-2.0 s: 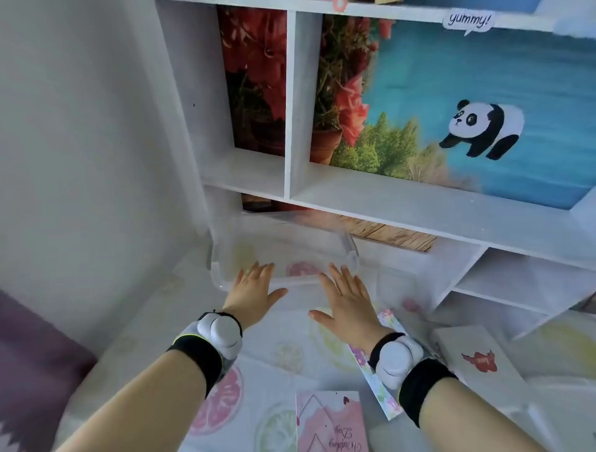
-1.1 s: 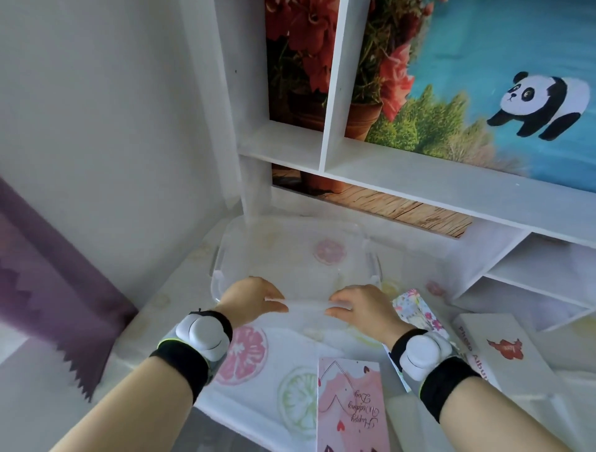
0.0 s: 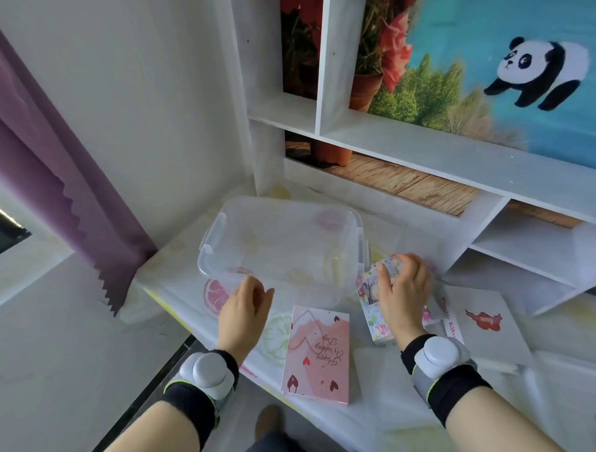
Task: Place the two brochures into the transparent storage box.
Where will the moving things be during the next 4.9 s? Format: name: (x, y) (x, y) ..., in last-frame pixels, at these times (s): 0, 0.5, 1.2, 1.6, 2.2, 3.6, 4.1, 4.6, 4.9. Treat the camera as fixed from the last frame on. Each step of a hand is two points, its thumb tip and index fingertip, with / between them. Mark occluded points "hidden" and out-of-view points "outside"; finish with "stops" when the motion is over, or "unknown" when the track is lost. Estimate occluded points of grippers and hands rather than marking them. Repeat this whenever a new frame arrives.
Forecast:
pink wedding brochure: (318, 354) (318, 354) (320, 353) (320, 354) (325, 356) (333, 261) (264, 230) (261, 253) (261, 259)
colorful floral wedding brochure: (386, 300) (389, 297) (391, 298) (393, 298) (403, 286) (432, 225) (331, 231) (312, 252) (308, 258)
left hand: (269, 289)/(259, 300) (329, 360)/(294, 346) (327, 365)/(306, 360) (327, 366)/(316, 365) (327, 366)/(318, 360) (329, 263)/(305, 241) (253, 222)/(251, 223) (245, 248)/(252, 250) (245, 255)/(252, 254)
right hand: (381, 266)/(397, 261) (387, 320)/(416, 307) (395, 319)/(410, 311) (408, 310)/(409, 311) (433, 306)/(424, 302) (448, 252)/(442, 241) (348, 240)/(341, 237) (324, 262)/(319, 258) (323, 271)/(317, 267)

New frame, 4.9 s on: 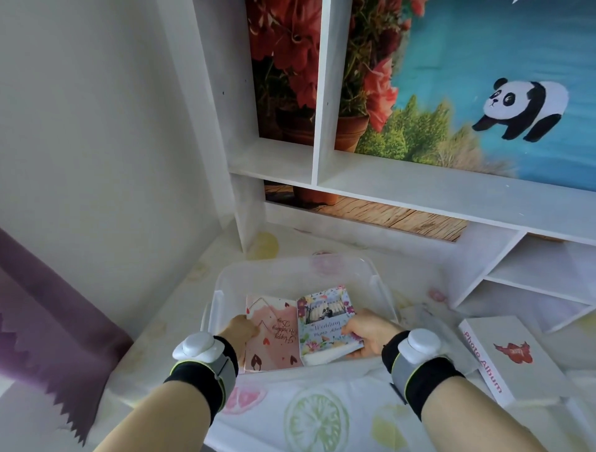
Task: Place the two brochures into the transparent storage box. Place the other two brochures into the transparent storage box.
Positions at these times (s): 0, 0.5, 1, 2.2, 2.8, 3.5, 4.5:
pink wedding brochure: (272, 333) (272, 335) (284, 338) stops
colorful floral wedding brochure: (328, 323) (331, 329) (337, 332) stops
pale blue brochure: (428, 326) (428, 326) (428, 326) (434, 333) (458, 335) (458, 352) (305, 291)
white brochure with red heart: (514, 358) (514, 358) (514, 358) (514, 358) (510, 358) (511, 353) (382, 287)
left hand: (253, 333)/(259, 328) (252, 320)/(249, 314) (320, 282)/(308, 263) (446, 350)/(421, 345) (455, 343)/(439, 344) (465, 361)/(428, 351) (289, 296)/(281, 294)
right hand: (347, 336)/(341, 334) (338, 332)/(343, 327) (384, 285)/(380, 275) (453, 364)/(449, 358) (502, 342)/(527, 339) (511, 345)/(525, 352) (393, 282)/(387, 279)

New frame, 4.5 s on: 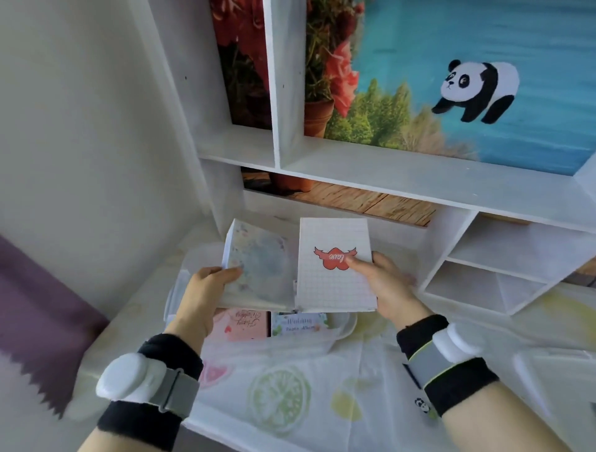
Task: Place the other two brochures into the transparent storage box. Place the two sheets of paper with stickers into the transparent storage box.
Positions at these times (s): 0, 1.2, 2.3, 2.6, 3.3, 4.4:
pale blue brochure: (260, 267) (239, 311) (227, 306) stops
white brochure with red heart: (335, 264) (293, 303) (308, 309) stops
translucent sheet with panda stickers: (430, 399) (430, 399) (430, 399) (445, 404) (456, 372) (341, 269)
translucent sheet with small stickers: hidden hidden hidden hidden (432, 446) (411, 411)
left hand: (243, 271)/(239, 271) (237, 310)/(239, 297) (416, 379)/(393, 356) (423, 392)/(382, 373) (423, 373)/(410, 370) (305, 269)/(301, 262)
right hand: (345, 258)/(340, 257) (300, 298)/(297, 294) (446, 393)/(478, 375) (463, 399)/(494, 378) (506, 363)/(500, 359) (433, 389)/(447, 367)

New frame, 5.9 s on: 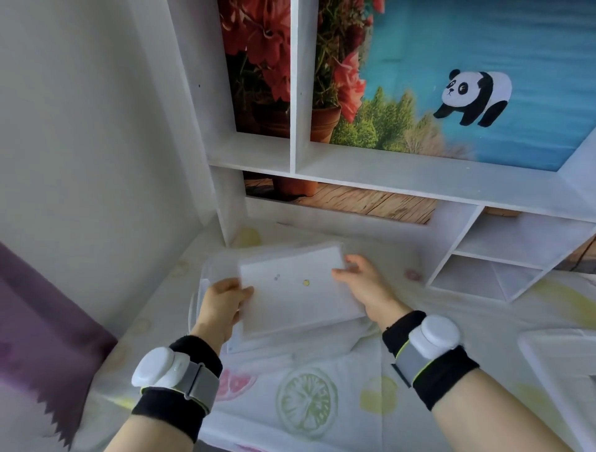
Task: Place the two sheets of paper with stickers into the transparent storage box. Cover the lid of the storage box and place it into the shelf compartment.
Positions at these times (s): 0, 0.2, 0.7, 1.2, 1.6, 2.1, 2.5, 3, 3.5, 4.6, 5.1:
translucent sheet with small stickers: (298, 289) (285, 299) (288, 304) (288, 304) (288, 304) (288, 304) (288, 304) (288, 304) (288, 304) hidden hidden
white box lid with gray handle: (563, 382) (563, 382) (563, 382) (563, 382) (563, 382) (589, 409) (584, 407) (554, 383) (448, 311) (277, 284) (275, 287)
left hand: (252, 293)/(254, 286) (244, 297)/(231, 289) (279, 273)/(258, 254) (467, 322)/(467, 315) (587, 403)/(585, 407) (590, 411)/(584, 413) (583, 410)/(573, 411) (545, 363)/(529, 377) (439, 308)/(431, 311) (210, 312)/(218, 300) (208, 315)/(197, 308)
right hand: (333, 272)/(338, 259) (328, 287)/(332, 268) (346, 282)/(337, 268) (522, 351)/(514, 340) outside outside outside outside outside (367, 281)/(363, 285) (360, 288)/(374, 278)

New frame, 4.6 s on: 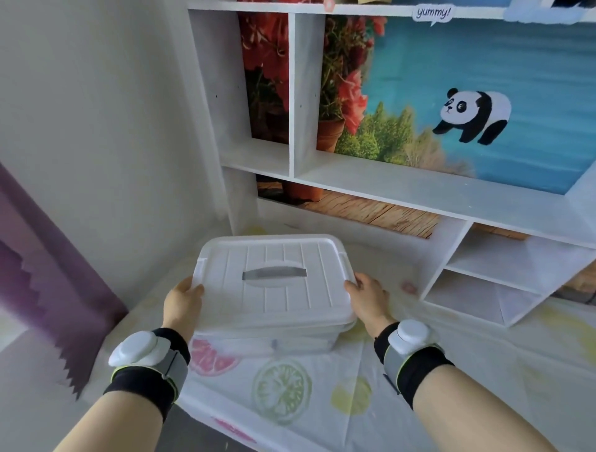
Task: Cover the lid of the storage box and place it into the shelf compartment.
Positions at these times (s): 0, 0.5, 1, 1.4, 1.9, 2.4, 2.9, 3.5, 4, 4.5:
transparent storage box: (274, 317) (274, 317) (274, 317) (274, 317) (274, 317) (274, 317) (274, 314) (330, 302) (432, 208) (412, 170)
white box lid with gray handle: (274, 280) (272, 282) (273, 287) (274, 287) (273, 287) (272, 288) (272, 287) (308, 238) (388, 137) (409, 133)
left hand: (199, 291)/(208, 282) (198, 294)/(192, 288) (200, 283)/(186, 281) (199, 283)/(192, 280) (200, 282)/(190, 279) (199, 283)/(193, 283) (200, 282)/(200, 297) (237, 250)/(241, 257) (320, 121)/(320, 124) (338, 103)/(335, 107)
right hand: (347, 282)/(346, 287) (340, 288)/(359, 282) (339, 276)/(356, 281) (341, 273)/(354, 281) (342, 274)/(353, 280) (343, 273)/(353, 287) (341, 275)/(351, 289) (420, 255)/(417, 274) (571, 144)/(578, 164) (533, 125)/(529, 130)

